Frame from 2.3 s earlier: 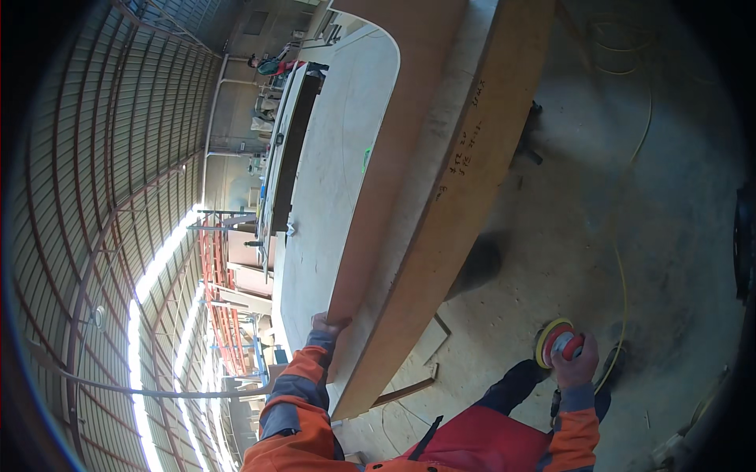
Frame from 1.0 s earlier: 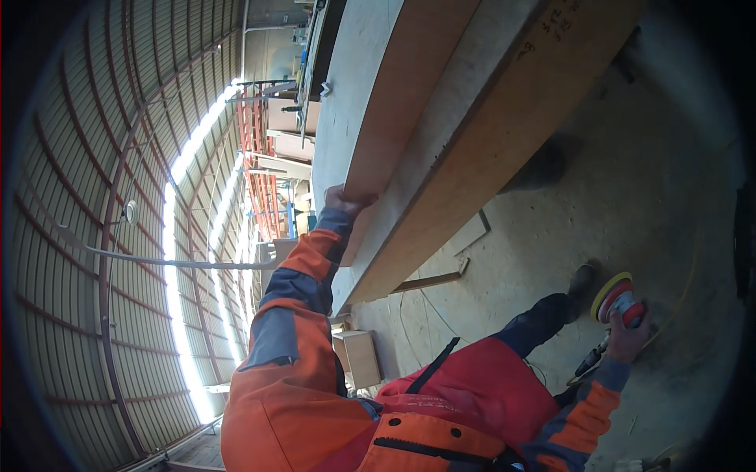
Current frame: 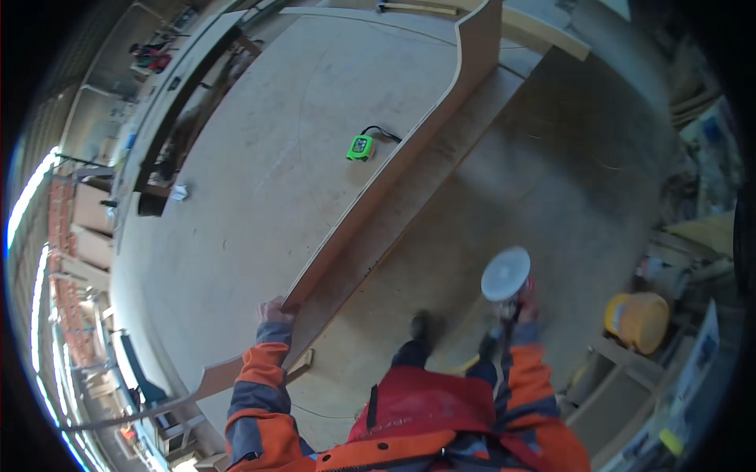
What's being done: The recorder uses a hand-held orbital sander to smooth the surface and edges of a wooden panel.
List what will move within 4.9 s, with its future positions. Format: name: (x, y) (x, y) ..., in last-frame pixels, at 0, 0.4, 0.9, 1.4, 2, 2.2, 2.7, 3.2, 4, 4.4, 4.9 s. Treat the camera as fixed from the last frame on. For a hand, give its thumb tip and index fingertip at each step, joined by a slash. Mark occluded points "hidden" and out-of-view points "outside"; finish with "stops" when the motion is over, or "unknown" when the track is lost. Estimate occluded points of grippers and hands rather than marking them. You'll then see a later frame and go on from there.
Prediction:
red and yellow orbital sander with air hose: (509, 278) (566, 130) (469, 40) (454, 56) (457, 144) (461, 175) (446, 183) (453, 165) (437, 223) (444, 303) (443, 300)
large curved plywood frame panel: (360, 227) (394, 214) (394, 233) (391, 260) (431, 346) (450, 357) (440, 357) (439, 355) (434, 353) (444, 348) (445, 342)
left hand: (298, 306)/(290, 304) (302, 314)/(299, 310) (327, 285)/(320, 291) (350, 325)/(335, 339) (393, 410)/(375, 413) (401, 415)/(384, 408) (392, 400)/(379, 405) (391, 401)/(367, 416) (414, 372)/(418, 368) (419, 368)/(419, 367) (416, 365)/(420, 367)
right hand: (525, 283)/(515, 277) (602, 130)/(581, 102) (487, 42)/(454, 27) (469, 57)/(446, 34) (477, 153)/(458, 118) (471, 173)/(457, 149) (456, 175)/(447, 163) (461, 166)/(441, 154) (433, 215)/(423, 213) (437, 299)/(430, 297) (435, 301)/(432, 294)

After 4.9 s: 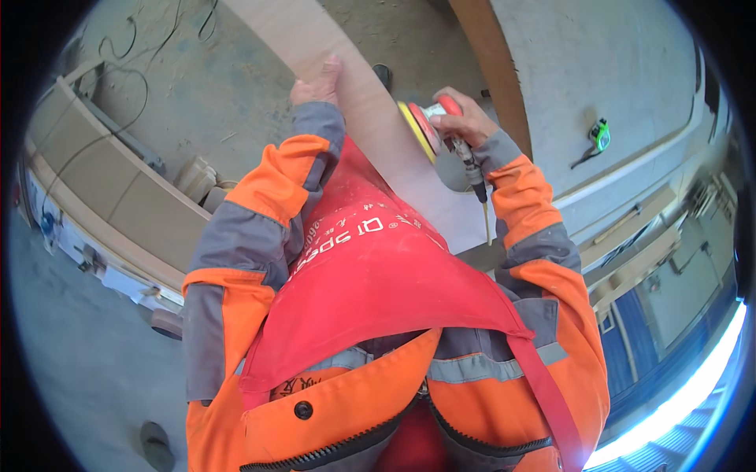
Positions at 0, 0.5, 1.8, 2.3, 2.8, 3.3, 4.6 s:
red and yellow orbital sander with air hose: (428, 125) (418, 88) (401, 73) (418, 109) (410, 102) (402, 84) (352, 12)
large curved plywood frame panel: (360, 104) (347, 74) (337, 67) (338, 76) (340, 79) (336, 75) (295, 29)
left hand: (331, 58)/(318, 55) (338, 54)/(330, 54) (332, 57)/(327, 61) (324, 57)/(318, 58) (322, 54)/(317, 55) (320, 53)/(318, 53) outside
right hand: (435, 120)/(435, 108) (422, 85)/(422, 74) (402, 74)/(407, 60) (420, 106)/(424, 90) (415, 105)/(422, 90) (408, 82)/(410, 70) (355, 6)/outside

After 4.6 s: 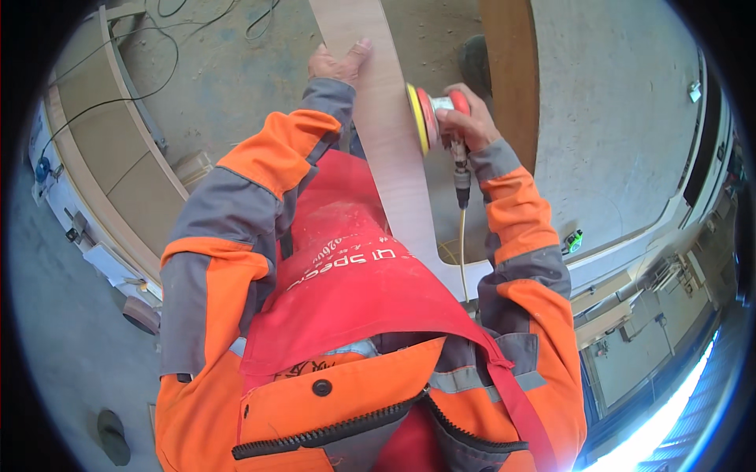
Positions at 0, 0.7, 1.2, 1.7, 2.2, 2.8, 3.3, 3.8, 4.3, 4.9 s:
red and yellow orbital sander with air hose: (433, 114) (436, 153) (427, 158) (419, 136) (417, 132) (424, 165) (424, 157) (426, 163) (432, 220) (429, 210)
large curved plywood frame panel: (380, 106) (372, 105) (362, 105) (352, 96) (353, 94) (354, 97) (356, 93) (355, 97) (352, 116) (350, 114)
left hand: (368, 40)/(355, 35) (356, 38)/(345, 32) (346, 32)/(339, 27) (337, 26)/(330, 24) (339, 31)/(333, 26) (334, 25)/(330, 24) (335, 23)/(335, 29) (338, 22)/(336, 24) (328, 13)/(329, 21) (330, 15)/(328, 20)
right hand: (442, 114)/(447, 101) (441, 156)/(447, 142) (437, 162)/(443, 149) (424, 136)/(432, 128) (425, 138)/(431, 130) (430, 169)/(436, 159) (431, 159)/(437, 148) (432, 163)/(437, 152) (438, 223)/(444, 212) (435, 216)/(441, 203)

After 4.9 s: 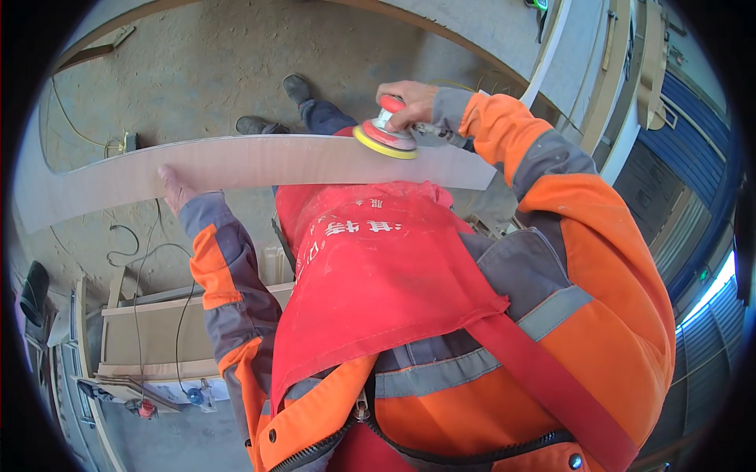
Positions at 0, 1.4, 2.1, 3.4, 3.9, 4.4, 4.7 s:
red and yellow orbital sander with air hose: (386, 130) (217, 118) (287, 106) (303, 116) (283, 121) (313, 124) (336, 128)
large curved plywood frame panel: (260, 160) (200, 158) (180, 148) (220, 158) (222, 162) (229, 161) (229, 163)
left hand: (161, 170)/(171, 159) (169, 159)/(166, 153) (168, 155)/(168, 150) (167, 161)/(169, 156) (165, 164)/(170, 158) (162, 169)/(175, 158) (161, 172)/(177, 159)
right hand: (394, 130)/(389, 112) (217, 111)/(219, 96) (282, 101)/(280, 87) (303, 113)/(300, 96) (285, 113)/(283, 97) (315, 119)/(314, 101) (341, 122)/(337, 106)

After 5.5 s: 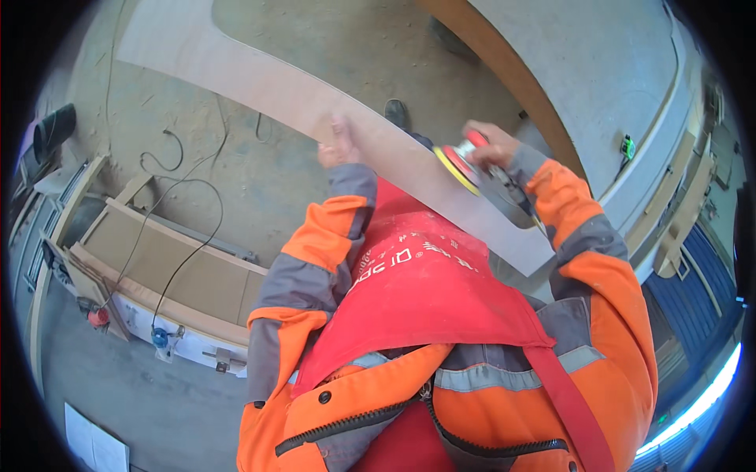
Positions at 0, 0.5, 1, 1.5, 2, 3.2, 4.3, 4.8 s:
red and yellow orbital sander with air hose: (462, 162) (410, 118) (366, 91) (413, 125) (395, 120) (335, 74) (265, 61) (254, 57)
large curved plywood frame panel: (364, 139) (320, 113) (307, 105) (308, 109) (312, 121) (303, 107) (284, 115) (282, 118)
left hand: (336, 118)/(340, 115) (261, 83)/(263, 78) (242, 65)/(241, 66) (237, 67)/(235, 68) (234, 74)/(232, 72) (253, 77)/(254, 74) (239, 88)/(243, 83) (238, 87)/(242, 82)
right hand: (471, 159)/(469, 144) (421, 117)/(417, 104) (367, 78)/(374, 72) (416, 117)/(420, 107) (401, 113)/(404, 102) (329, 62)/(337, 54) (269, 47)/(279, 39) (260, 43)/(269, 36)

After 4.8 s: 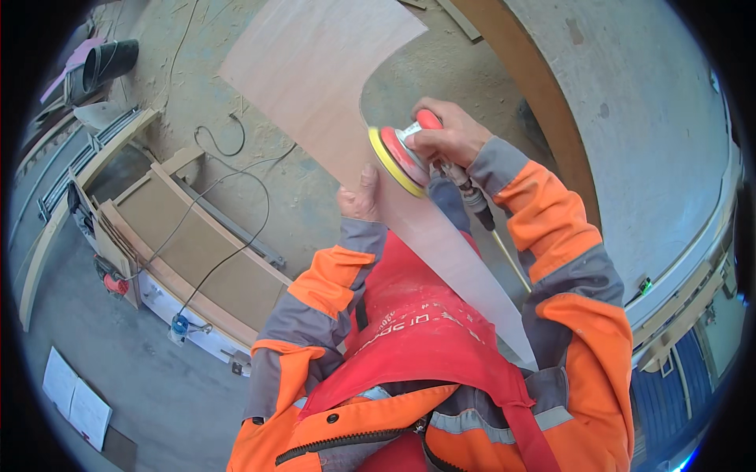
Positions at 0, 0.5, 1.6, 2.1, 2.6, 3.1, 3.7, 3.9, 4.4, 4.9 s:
red and yellow orbital sander with air hose: (403, 153) (422, 171) (471, 223) (444, 201) (451, 207) (508, 284) (487, 254) (521, 303) (507, 282) (513, 292)
large curved plywood frame panel: (405, 218) (413, 225) (429, 238) (417, 226) (409, 217) (419, 231) (416, 225) (416, 225) (417, 231) (423, 237)
left hand: (369, 166)/(368, 155) (370, 168)/(370, 158) (371, 161)/(370, 153) (352, 154)/(355, 144) (345, 152)/(349, 142) (342, 151)/(349, 149) (336, 148)/(348, 145) (334, 146)/(344, 140) stops
right hand: (417, 146)/(421, 132) (434, 165)/(436, 151) (480, 222)/(483, 206) (457, 197)/(460, 182) (453, 203)/(458, 189) (514, 283)/(519, 272) (493, 254)/(497, 239) (522, 296)/(528, 286) (511, 282)/(515, 271) (517, 292)/(521, 280)

